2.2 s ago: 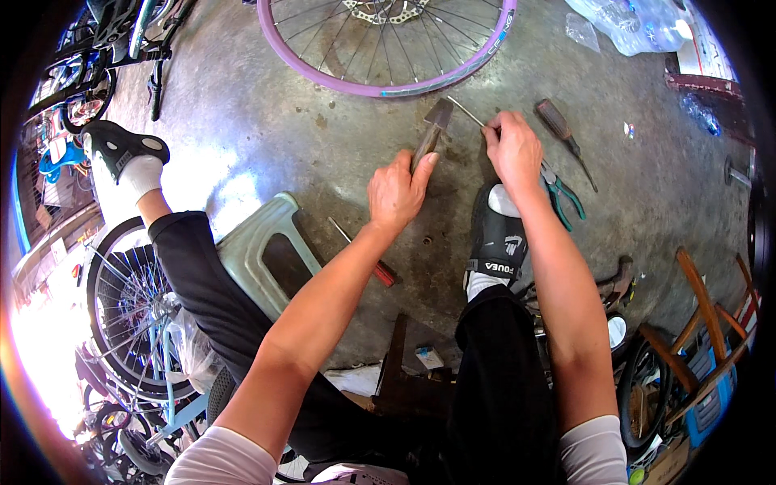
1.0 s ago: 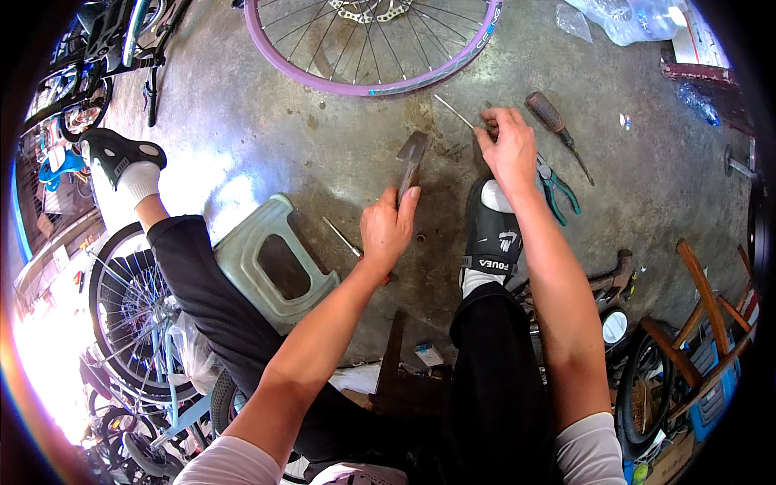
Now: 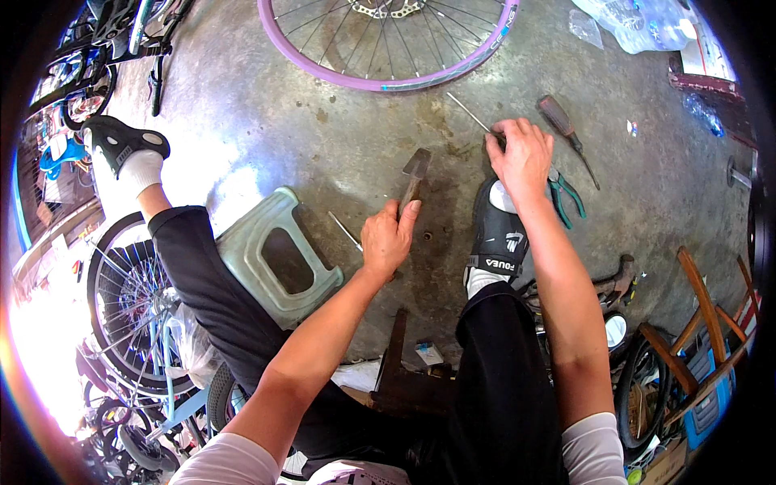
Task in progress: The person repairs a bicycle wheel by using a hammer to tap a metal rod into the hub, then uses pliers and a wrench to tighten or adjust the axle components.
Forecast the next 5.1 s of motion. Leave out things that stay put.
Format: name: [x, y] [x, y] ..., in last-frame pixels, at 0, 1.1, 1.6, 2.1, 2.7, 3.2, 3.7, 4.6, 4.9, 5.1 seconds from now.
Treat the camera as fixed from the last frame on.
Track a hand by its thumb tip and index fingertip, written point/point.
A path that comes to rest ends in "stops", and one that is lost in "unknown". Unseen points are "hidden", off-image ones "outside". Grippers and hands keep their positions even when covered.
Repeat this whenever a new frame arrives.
claw hammer with short wooden handle: [412, 183] [450, 152] [459, 147] [364, 205] [376, 185] [385, 190] [392, 213] [372, 222] [370, 235] [364, 233]
green-handled combination pliers: hidden hidden hidden hidden hidden hidden hidden [523, 403] [583, 376] [644, 298]
left hand: [415, 202]/[398, 217] [445, 175]/[424, 183] [448, 169]/[427, 172] [355, 228]/[334, 220] [352, 184]/[345, 172] [353, 174]/[344, 162] [354, 195]/[337, 185] [349, 198]/[335, 198] [376, 211]/[374, 207] [380, 212]/[381, 210]
right hand: [493, 137]/[501, 131] [492, 135]/[500, 135] [490, 134]/[497, 133] [565, 190]/[571, 186] [525, 332]/[530, 327] [476, 401]/[480, 398] [461, 408]/[463, 407] [519, 405]/[526, 404] [574, 392]/[589, 372] [641, 333]/[646, 282]

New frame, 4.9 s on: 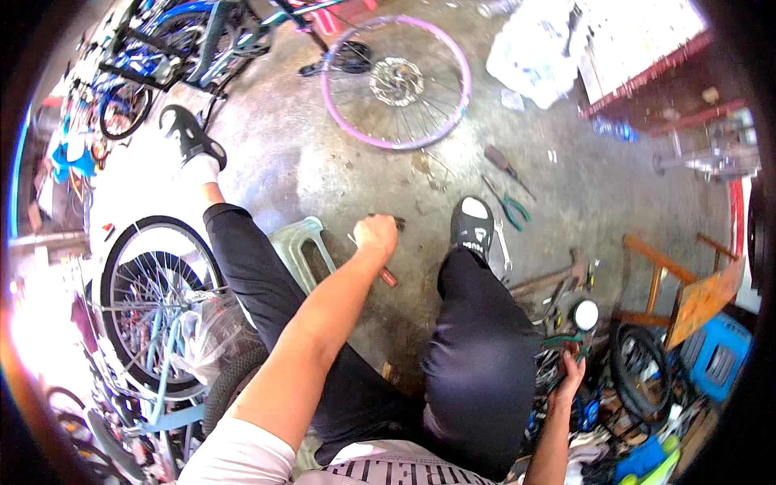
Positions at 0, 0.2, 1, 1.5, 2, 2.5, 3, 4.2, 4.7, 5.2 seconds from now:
claw hammer with short wooden handle: [390, 224] [390, 222] [389, 243] stops
thin metal rod: [436, 159] [436, 159] [436, 159] [444, 169] [401, 137] [401, 150] [392, 154] [369, 174] stops
green-handled combination pliers: [570, 343] [579, 237] [472, 132] [471, 131] [427, 155] [420, 165] [416, 175] [471, 141] [425, 185] [415, 215]
purple-rimmed bicycle wheel: [396, 82] [396, 82] [396, 82] [396, 82] [396, 82] [396, 82] [396, 82] [394, 87] [412, 118] [415, 118]
left hand: [385, 231]/[383, 231] [388, 231]/[388, 232] [412, 228]/[408, 225] [426, 178]/[425, 172] [395, 159]/[392, 162] [392, 160]/[388, 161] [383, 159]/[388, 162] [406, 142]/[399, 132] [392, 182]/[395, 171] [377, 275]/[371, 274]
right hand: [566, 356]/[574, 341] [587, 255]/[581, 233] [473, 145]/[467, 139] [475, 148]/[470, 141] [435, 185]/[430, 174] [426, 189]/[421, 183] [426, 197]/[423, 191] [474, 155]/[474, 146] [433, 209]/[434, 205] [418, 234]/[431, 228]

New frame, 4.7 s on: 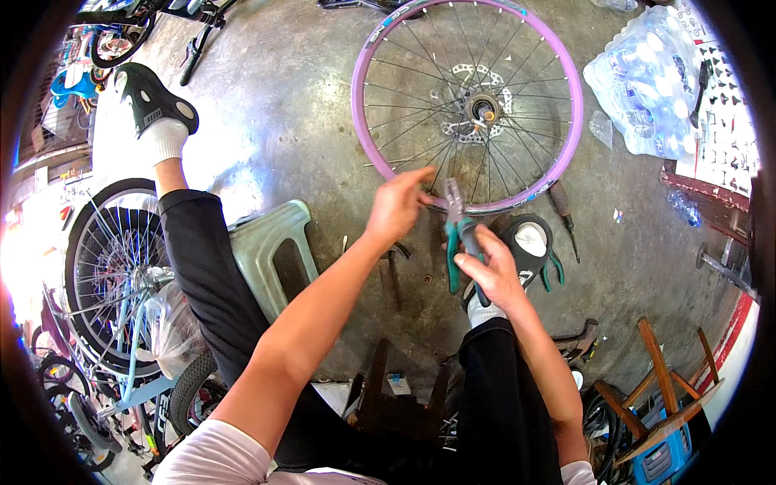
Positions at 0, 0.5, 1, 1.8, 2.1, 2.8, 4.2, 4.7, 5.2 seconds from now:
green-handled combination pliers: [458, 228] [431, 243] [421, 257] [421, 249] [421, 249] [421, 249] [424, 91] [445, 94] [444, 96]
left hand: [414, 185]/[422, 170] [367, 287]/[361, 283] [362, 270]/[356, 266] [445, 138]/[444, 120] [456, 132]/[457, 111] [365, 274]/[354, 263] [381, 115]/[389, 79] [405, 89]/[433, 51] [396, 88]/[425, 53]
right hand: [458, 259]/[460, 248] [428, 265]/[447, 256] [431, 258]/[446, 254] [482, 122]/[508, 117] [489, 121]/[501, 113] [564, 270]/[576, 260] [555, 242]/[560, 231] [542, 172]/[546, 163] [518, 132]/[523, 125]

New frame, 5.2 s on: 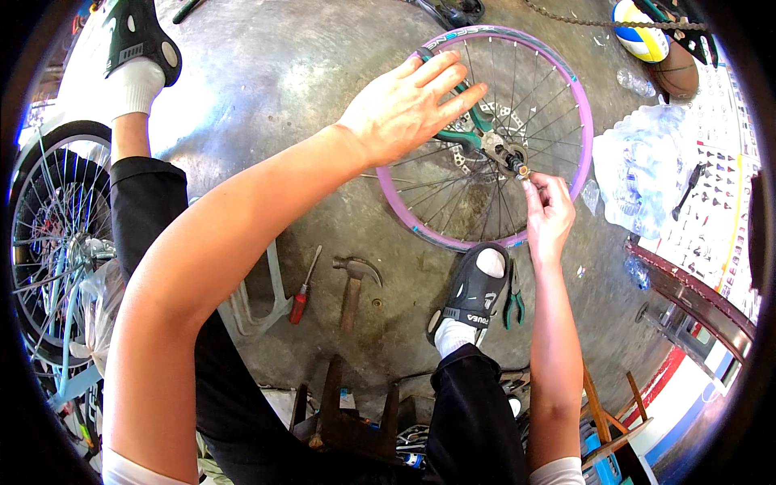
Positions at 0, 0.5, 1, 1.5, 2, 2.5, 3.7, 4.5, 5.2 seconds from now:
green-handled combination pliers: [480, 135] [488, 140] [489, 150] [484, 156] [482, 153] [479, 150] [473, 148] [452, 136] [457, 154]
silver open-end wrench: [487, 331] [487, 331] [487, 331] [487, 331] [487, 331] [487, 331] [487, 331] [484, 326] [499, 200]
left hand: [435, 108]/[484, 86] [456, 119]/[504, 95] [455, 131]/[474, 105] [432, 139]/[459, 117] [432, 134]/[458, 114] [428, 134]/[456, 114] [422, 132]/[448, 114] [402, 139]/[426, 112] [409, 154]/[427, 122]
right hand: [527, 185]/[533, 180] [528, 184]/[532, 183] [533, 183]/[538, 181] [515, 180]/[537, 171] [515, 174]/[532, 161] [513, 168]/[531, 169] [542, 198]/[562, 184] [470, 335]/[479, 331] [487, 199]/[481, 196]

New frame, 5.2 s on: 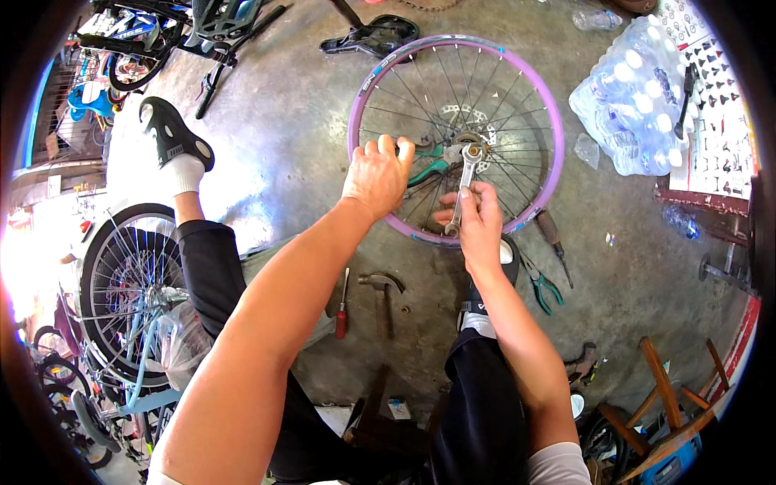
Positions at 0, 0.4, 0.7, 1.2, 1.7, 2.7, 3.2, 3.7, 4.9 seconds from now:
silver open-end wrench: [463, 188] [479, 182] [509, 160] [412, 96] [460, 185] [448, 159] [516, 182] [488, 148] [483, 155]
right hand: [463, 191]/[460, 190] [478, 188]/[475, 187] [534, 161]/[535, 154] [414, 99]/[420, 85] [450, 228]/[445, 210] [383, 178]/[403, 173] [510, 198]/[524, 183] [460, 153]/[491, 146] [470, 158]/[481, 148]

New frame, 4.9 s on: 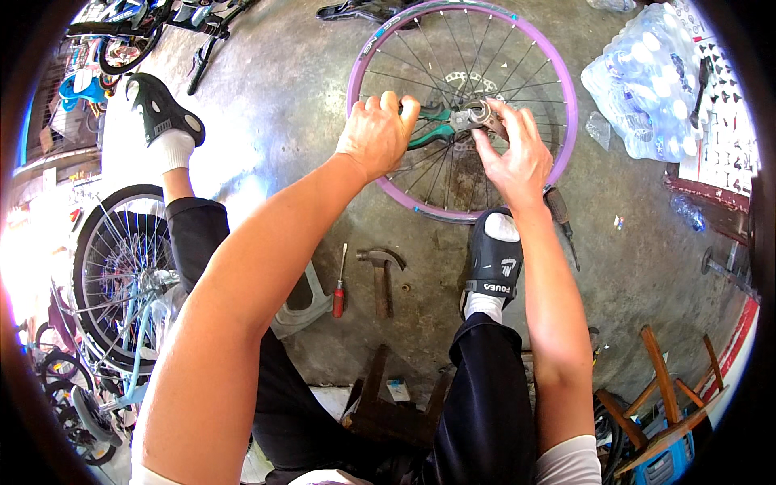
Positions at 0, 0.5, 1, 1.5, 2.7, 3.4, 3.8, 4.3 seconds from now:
green-handled combination pliers: [441, 124] [440, 123] [442, 122] [440, 123] [441, 123] [442, 124] [442, 122] [390, 180]
silver open-end wrench: [497, 124] [496, 121] [495, 124] [490, 129] [541, 252] stops
small metal axle nut: [479, 114] [479, 118] [477, 111] [472, 118] [479, 117] [504, 116] [523, 139] [564, 245]
left hand: [391, 134]/[400, 105] [390, 133]/[399, 104] [391, 133]/[400, 105] [389, 134]/[400, 104] [389, 131]/[396, 104] [391, 136]/[402, 106] [389, 133]/[401, 101] [357, 200]/[361, 151]
right hand: [480, 128]/[492, 118] [475, 125]/[487, 106] [478, 129]/[485, 110] [486, 133]/[483, 112] [544, 255]/[556, 244] [510, 107]/[508, 124] [531, 132]/[526, 149] [572, 245]/[563, 257]

